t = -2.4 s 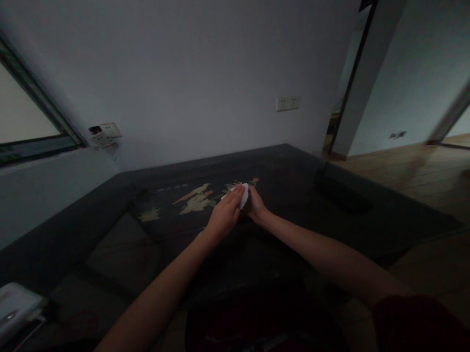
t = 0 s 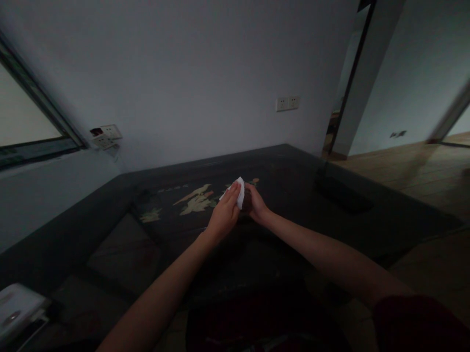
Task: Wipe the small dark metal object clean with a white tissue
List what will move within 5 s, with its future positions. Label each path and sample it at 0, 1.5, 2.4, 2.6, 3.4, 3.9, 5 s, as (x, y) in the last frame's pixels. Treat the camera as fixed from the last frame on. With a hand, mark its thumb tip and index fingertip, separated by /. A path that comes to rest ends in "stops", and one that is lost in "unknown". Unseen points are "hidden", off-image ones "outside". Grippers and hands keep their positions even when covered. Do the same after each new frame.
small dark shiny metal object: (246, 199) (246, 190) (244, 198) (244, 200) (249, 192) (249, 200) (272, 175)
white tissue: (239, 192) (240, 194) (236, 195) (235, 195) (241, 197) (239, 198) (237, 209)
left hand: (235, 205)/(243, 185) (235, 215)/(252, 192) (229, 205)/(238, 186) (228, 204)/(237, 186) (235, 210)/(242, 190) (239, 210)/(246, 190) (235, 203)/(230, 196)
right hand: (245, 184)/(239, 189) (254, 179)/(247, 183) unknown

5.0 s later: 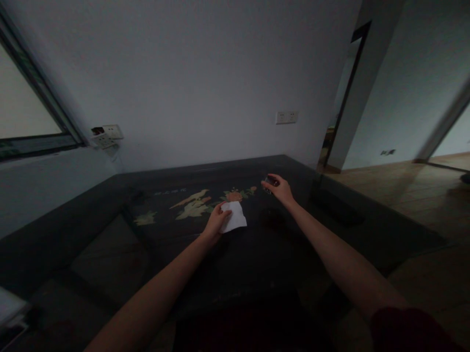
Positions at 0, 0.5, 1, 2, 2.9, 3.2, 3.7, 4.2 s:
small dark shiny metal object: (269, 184) (268, 193) stops
white tissue: (234, 216) (234, 219) (236, 219) (230, 210) (231, 214) (233, 211) (234, 205) (234, 196)
left hand: (232, 210)/(227, 202) (233, 210)/(234, 205) (235, 211)/(236, 206) (229, 204)/(228, 197) (224, 198)/(223, 202) (220, 195)/(220, 199) (227, 203)/(224, 194) (231, 206)/(226, 189)
right hand: (262, 183)/(267, 177) (259, 195)/(265, 184) (258, 196)/(263, 185) (253, 185)/(252, 188) (235, 208)/(235, 208) (238, 203)/(237, 203) (243, 195)/(242, 195) (243, 204)/(239, 185)

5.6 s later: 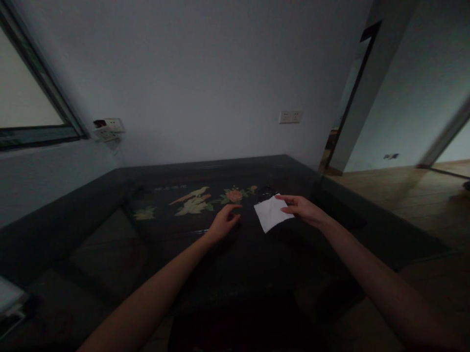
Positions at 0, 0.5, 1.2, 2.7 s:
left hand: (239, 216)/(242, 208) (239, 219)/(244, 216) (240, 221)/(246, 219) (241, 209)/(247, 214)
right hand: (280, 211)/(274, 197) (281, 210)/(276, 203) (272, 226)/(262, 216) (231, 237)/(234, 240)

